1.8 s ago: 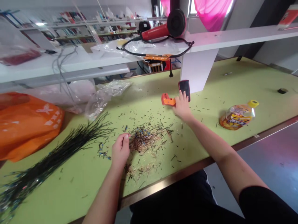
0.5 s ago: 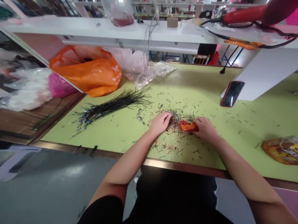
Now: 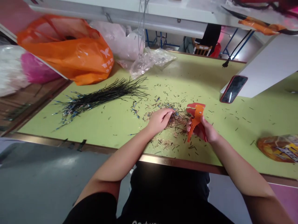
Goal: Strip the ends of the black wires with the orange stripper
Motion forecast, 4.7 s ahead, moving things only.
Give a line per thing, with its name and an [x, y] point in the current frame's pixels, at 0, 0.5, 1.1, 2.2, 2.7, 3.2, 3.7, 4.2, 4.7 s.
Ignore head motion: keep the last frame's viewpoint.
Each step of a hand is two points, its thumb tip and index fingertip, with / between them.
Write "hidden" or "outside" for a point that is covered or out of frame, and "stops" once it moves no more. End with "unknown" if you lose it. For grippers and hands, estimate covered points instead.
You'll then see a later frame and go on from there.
orange wire stripper: [196, 118] [193, 122] [189, 126] [239, 113] [190, 121] [192, 120] [192, 120] [196, 118] [189, 125]
short black wire: [176, 111] [175, 111] [179, 115] hidden [180, 115] [185, 120] [186, 120] [176, 111] [180, 115]
left hand: [170, 112]/[174, 113] [170, 112]/[173, 112] [173, 115]/[176, 118] [149, 99]/[154, 101] [174, 117]/[177, 117] [178, 122]/[178, 125] [180, 124]/[181, 126] [172, 114]/[175, 116] [173, 115]/[175, 115]
right hand: [201, 116]/[191, 122] [198, 116]/[188, 129] [192, 121]/[186, 133] [232, 117]/[221, 125] [193, 124]/[182, 129] [197, 119]/[183, 126] [196, 120]/[185, 130] [206, 114]/[191, 128] [199, 118]/[184, 134]

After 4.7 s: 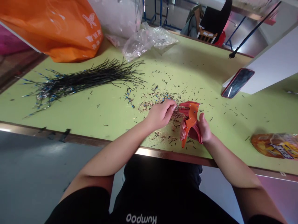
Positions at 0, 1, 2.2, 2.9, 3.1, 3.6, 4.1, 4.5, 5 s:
orange wire stripper: [191, 119] [188, 103] [167, 100] [158, 93] [165, 98] [168, 104] [165, 101] [167, 102] [168, 103]
left hand: [173, 107]/[174, 107] [185, 123]/[184, 108] [175, 113]/[172, 106] [165, 99]/[163, 107] [169, 106]/[168, 111] [169, 112]/[172, 113] [168, 109]/[170, 112] [170, 111]/[171, 113] [171, 112]/[172, 114]
right hand: [203, 112]/[184, 128] [183, 111]/[174, 108] [222, 90]/[240, 87] [218, 101]/[227, 94] [225, 90]/[237, 82] [217, 99]/[227, 92] [222, 96]/[234, 91] unknown

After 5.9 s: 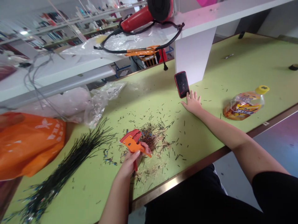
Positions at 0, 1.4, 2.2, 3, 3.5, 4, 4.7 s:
right hand: [181, 100]/[188, 93] [180, 98]/[181, 89] [186, 99]/[188, 90] [184, 99]/[186, 89] [184, 100]/[185, 92] [185, 100]/[188, 92] [185, 103]/[186, 97]

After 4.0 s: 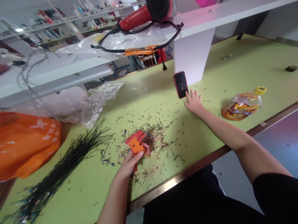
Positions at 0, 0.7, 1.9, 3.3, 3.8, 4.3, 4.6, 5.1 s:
right hand: [184, 100]/[186, 92] [183, 104]/[184, 97] [181, 104]/[185, 96] [181, 97]/[186, 88] [181, 101]/[186, 94] [180, 100]/[186, 92] [178, 92]/[181, 83] [178, 92]/[182, 79]

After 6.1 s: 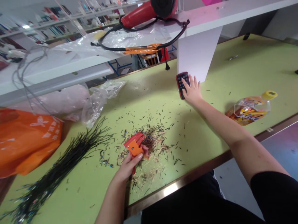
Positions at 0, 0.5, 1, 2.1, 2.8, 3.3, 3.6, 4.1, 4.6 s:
right hand: [183, 89]/[183, 76] [187, 91]/[187, 77] [181, 90]/[181, 76] [183, 88]/[181, 74] [185, 88]/[182, 74] [187, 91]/[189, 78] [185, 98]/[194, 83] [186, 95]/[195, 82] [184, 97]/[185, 85]

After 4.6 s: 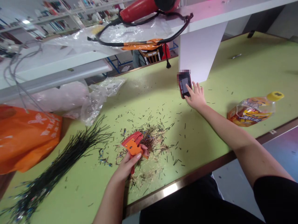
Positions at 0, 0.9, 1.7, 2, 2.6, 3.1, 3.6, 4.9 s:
right hand: [185, 96]/[187, 84] [187, 94]/[190, 83] [181, 87]/[180, 74] [184, 87]/[183, 74] [184, 89]/[183, 74] [186, 88]/[185, 74] [189, 93]/[189, 79] [189, 101]/[188, 91]

